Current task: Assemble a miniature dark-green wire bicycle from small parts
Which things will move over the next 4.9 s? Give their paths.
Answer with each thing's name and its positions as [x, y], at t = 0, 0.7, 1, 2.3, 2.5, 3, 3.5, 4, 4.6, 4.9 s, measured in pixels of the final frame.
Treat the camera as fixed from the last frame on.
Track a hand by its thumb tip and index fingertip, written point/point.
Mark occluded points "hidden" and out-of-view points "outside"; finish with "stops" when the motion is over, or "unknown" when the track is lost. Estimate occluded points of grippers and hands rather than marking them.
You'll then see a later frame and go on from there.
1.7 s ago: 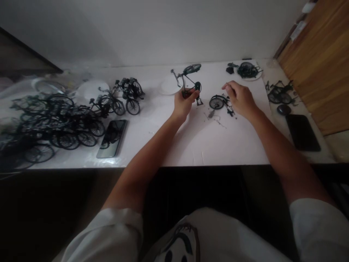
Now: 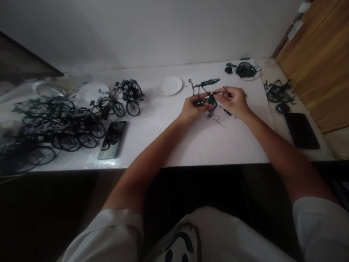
dark-green miniature bicycle frame with wheel: [203, 94] [203, 95] [203, 96] [194, 92] [194, 91] [202, 97] stops
small thin screwdriver: [227, 92] [225, 93] [225, 93] [210, 117] [211, 111] [219, 101] [219, 102] [220, 100] stops
left hand: [213, 107]/[211, 95] [214, 106]/[211, 100] [213, 101]/[209, 102] [201, 96]/[199, 98] [201, 96]/[199, 98] [207, 101]/[205, 103] [208, 103]/[207, 105] stops
right hand: [212, 94]/[214, 93] [211, 96]/[213, 95] [211, 98]/[214, 96] [204, 121]/[204, 120] [205, 113]/[204, 112] [210, 100]/[211, 99] stops

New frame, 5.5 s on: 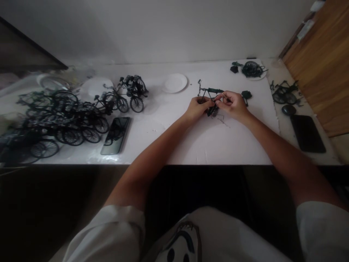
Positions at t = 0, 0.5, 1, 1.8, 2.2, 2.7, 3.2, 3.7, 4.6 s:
small thin screwdriver: [227, 99] [230, 93] [229, 97] [225, 100] [220, 103] stops
left hand: [214, 103]/[212, 105] [213, 100]/[210, 102] [210, 100]/[208, 100] stops
right hand: [215, 102]/[216, 101] [225, 90]/[222, 97] [218, 95]/[219, 94] [216, 99]/[214, 100] [218, 100]/[212, 103] [212, 103]/[218, 105] [216, 101]/[217, 97] stops

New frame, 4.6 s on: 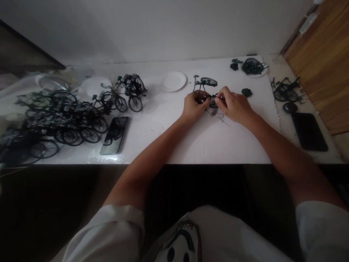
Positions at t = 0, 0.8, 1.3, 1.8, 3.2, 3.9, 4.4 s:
left hand: [210, 101]/[208, 97] [211, 100]/[208, 96] [209, 98]/[207, 94] [211, 97]/[207, 93] [214, 97]/[208, 93] [214, 93]/[210, 94] [214, 98]/[211, 92]
right hand: [217, 99]/[218, 96] [216, 99]/[219, 98] [216, 99]/[218, 102] [215, 98]/[216, 104] [213, 97]/[215, 94] [210, 103]/[217, 105] [209, 105]/[219, 106]

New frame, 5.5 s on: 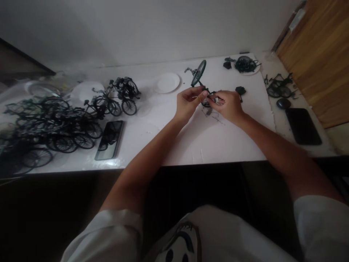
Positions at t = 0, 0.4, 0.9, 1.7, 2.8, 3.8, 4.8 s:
dark-green miniature bicycle frame with wheel: [201, 84] [199, 84] [194, 84] [197, 84] [198, 85] [207, 89] [207, 89]
small thin screwdriver: [218, 99] [217, 100] [219, 95] [215, 102] hidden [222, 91] [221, 92]
left hand: [207, 93]/[205, 89] [207, 93]/[203, 90] [200, 86]/[197, 87] [203, 90]/[198, 86] [202, 93]/[198, 88] [209, 100]/[206, 95] [208, 96]/[206, 93]

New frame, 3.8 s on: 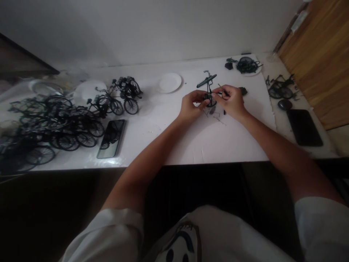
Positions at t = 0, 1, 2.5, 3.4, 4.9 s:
dark-green miniature bicycle frame with wheel: [208, 90] [209, 89] [201, 84] stops
small thin screwdriver: [224, 91] [223, 92] [218, 106] [223, 108] [221, 108]
left hand: [211, 100]/[207, 95] [210, 96]/[208, 94] [204, 90]/[201, 89] stops
right hand: [210, 94]/[214, 93] [210, 95]/[213, 95] [214, 111]/[212, 109] [218, 116]/[220, 116] [217, 115]/[218, 115]

